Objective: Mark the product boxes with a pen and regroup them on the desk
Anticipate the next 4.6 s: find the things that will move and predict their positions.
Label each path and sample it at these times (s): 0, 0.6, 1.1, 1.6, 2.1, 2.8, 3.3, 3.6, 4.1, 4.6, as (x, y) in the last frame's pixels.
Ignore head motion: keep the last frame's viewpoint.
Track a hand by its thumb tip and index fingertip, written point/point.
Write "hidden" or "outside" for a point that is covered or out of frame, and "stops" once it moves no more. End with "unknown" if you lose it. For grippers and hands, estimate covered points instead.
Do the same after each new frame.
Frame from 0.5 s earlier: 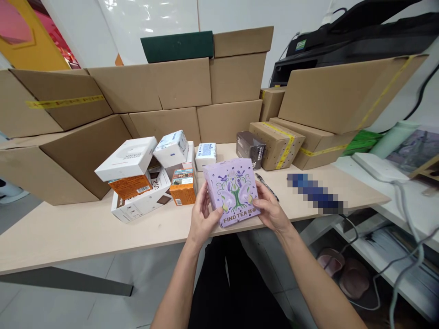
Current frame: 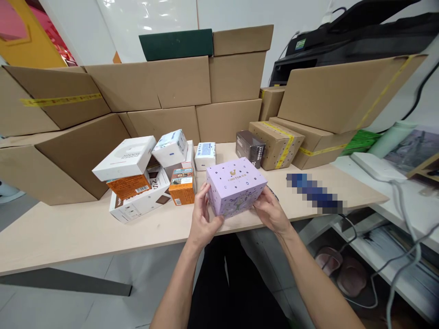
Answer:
black pen: (272, 193) (272, 193) (272, 193) (272, 193) (272, 193) (266, 177) (298, 153) (275, 148) (265, 157) (260, 159)
left hand: (224, 214)/(209, 185) (235, 219)/(216, 188) (227, 209)/(211, 182) (223, 206)/(212, 183) (220, 204)/(216, 188) (217, 200)/(220, 192) stops
right hand: (253, 200)/(248, 182) (248, 204)/(261, 177) (268, 185)/(258, 178) unknown

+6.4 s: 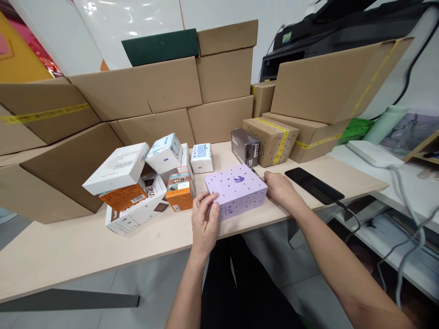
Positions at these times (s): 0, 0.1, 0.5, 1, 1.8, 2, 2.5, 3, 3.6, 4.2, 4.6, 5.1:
black smartphone: (314, 186) (314, 186) (305, 180) (307, 182) (283, 195) (268, 195) (266, 193) (268, 192) (307, 181) (311, 185) stops
left hand: (216, 204)/(217, 196) (216, 204)/(217, 196) (216, 204)/(218, 196) (215, 204)/(218, 196) (215, 204)/(217, 195) (215, 203)/(218, 195) (215, 204)/(218, 196) (215, 204)/(217, 196) (215, 204)/(217, 195) (215, 203)/(216, 195) (203, 203)/(209, 195) (195, 204)/(192, 192)
right hand: (259, 183)/(264, 185) (258, 181)/(263, 184) (293, 186)/(313, 177) (304, 187)/(315, 175) (272, 209)/(289, 189) (260, 209)/(270, 193) (258, 208)/(263, 195) (260, 206)/(267, 191) (302, 189)/(310, 173) (274, 195)/(273, 164) (253, 212)/(244, 172) (253, 207)/(250, 174)

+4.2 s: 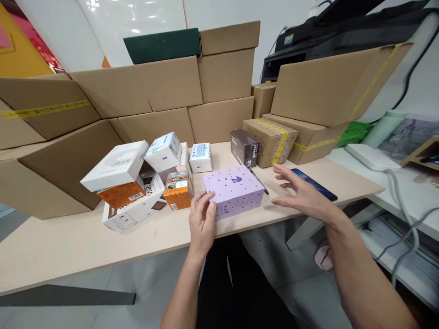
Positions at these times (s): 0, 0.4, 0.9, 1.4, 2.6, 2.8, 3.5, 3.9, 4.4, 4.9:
purple patterned tea box: (233, 190) (231, 194) (230, 191) (275, 113) (274, 118) stops
white and blue tissue pack: (201, 156) (201, 156) (201, 156) (201, 156) (207, 165) (226, 188) (229, 188) (229, 189) (228, 187) (232, 197)
left hand: (212, 203)/(214, 194) (201, 202)/(207, 194) (193, 202)/(190, 190) (207, 201)/(205, 194) (210, 201)/(208, 196) (211, 200)/(199, 190) (215, 203)/(207, 194) (209, 200)/(205, 189) (209, 201)/(205, 191) (205, 202)/(204, 200)
right hand: (271, 196)/(271, 164) (250, 212)/(242, 172) (250, 207)/(248, 174) (274, 119)/(298, 99) (212, 173)/(209, 155) (242, 199)/(230, 169) (250, 192)/(249, 178) (256, 185)/(247, 181) (257, 189)/(248, 181) (261, 187)/(254, 190)

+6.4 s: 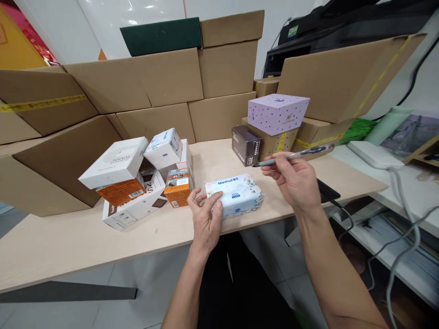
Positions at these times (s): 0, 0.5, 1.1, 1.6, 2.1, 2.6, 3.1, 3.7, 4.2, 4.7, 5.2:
black pen: (292, 155) (255, 167) (255, 169) (252, 170) (291, 155) (259, 179) stops
black smartphone: (327, 190) (327, 190) (327, 190) (327, 190) (327, 190) (327, 190) (327, 190) (306, 180) (297, 180) (278, 199) (267, 197)
right hand: (275, 156)/(273, 158) (237, 171)/(238, 174) (236, 176)/(238, 184) (234, 178)/(236, 186) (265, 159)/(262, 167) (256, 184)/(264, 185) (262, 176)/(266, 180) (298, 187)/(312, 180) (291, 192)/(311, 169) (266, 208)/(283, 187) (259, 210)/(261, 197)

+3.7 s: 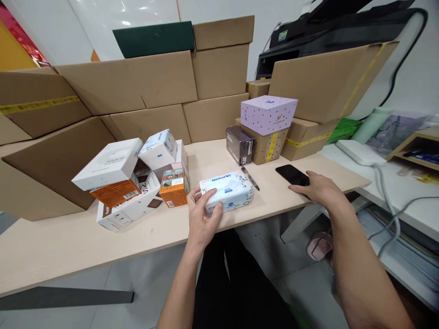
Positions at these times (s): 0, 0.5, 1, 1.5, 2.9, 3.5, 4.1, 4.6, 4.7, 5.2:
black smartphone: (296, 177) (286, 178) (265, 194) (256, 193) (284, 180) (291, 182) stops
white and blue tissue pack: (226, 191) (226, 191) (226, 193) (225, 194) (226, 192) (226, 192) (216, 162) (225, 156) stops
small orange product box: (173, 188) (173, 188) (173, 188) (173, 188) (173, 188) (173, 188) (173, 188) (171, 189) (174, 188) (207, 180)
left hand: (218, 203)/(216, 191) (218, 203)/(216, 192) (218, 202)/(216, 191) (218, 203)/(217, 192) (218, 204)/(216, 192) (216, 204)/(215, 191) (206, 204)/(198, 192) (184, 200)/(157, 196) (184, 198)/(160, 194) (206, 198)/(202, 192)
right hand: (289, 184)/(302, 178) (282, 189)/(300, 167) (258, 205)/(272, 185) (251, 207)/(253, 195) (283, 188)/(287, 170) (249, 200)/(238, 171) (219, 164)/(223, 150) (188, 173)/(194, 182) (181, 178)/(186, 186) (215, 185)/(216, 176)

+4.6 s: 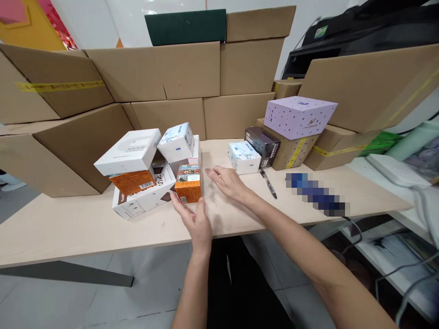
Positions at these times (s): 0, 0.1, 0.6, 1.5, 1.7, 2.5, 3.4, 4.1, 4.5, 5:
small orange product box: (188, 184) (190, 183) (226, 179) (225, 186) (227, 186) (231, 185) (223, 186) (226, 186) stops
left hand: (200, 198)/(173, 190) (200, 196)/(175, 187) (224, 199)/(219, 191) (223, 202)/(211, 186) (224, 205)/(214, 185) (227, 204)/(216, 183) unknown
right hand: (206, 170)/(211, 180) (199, 174)/(201, 183) (234, 186)/(235, 176) (235, 191)/(242, 167) (236, 190)/(240, 167) (242, 182)/(237, 170) (240, 184)/(236, 171) (236, 188)/(231, 173) (242, 181)/(235, 195) (269, 184)/(273, 188)

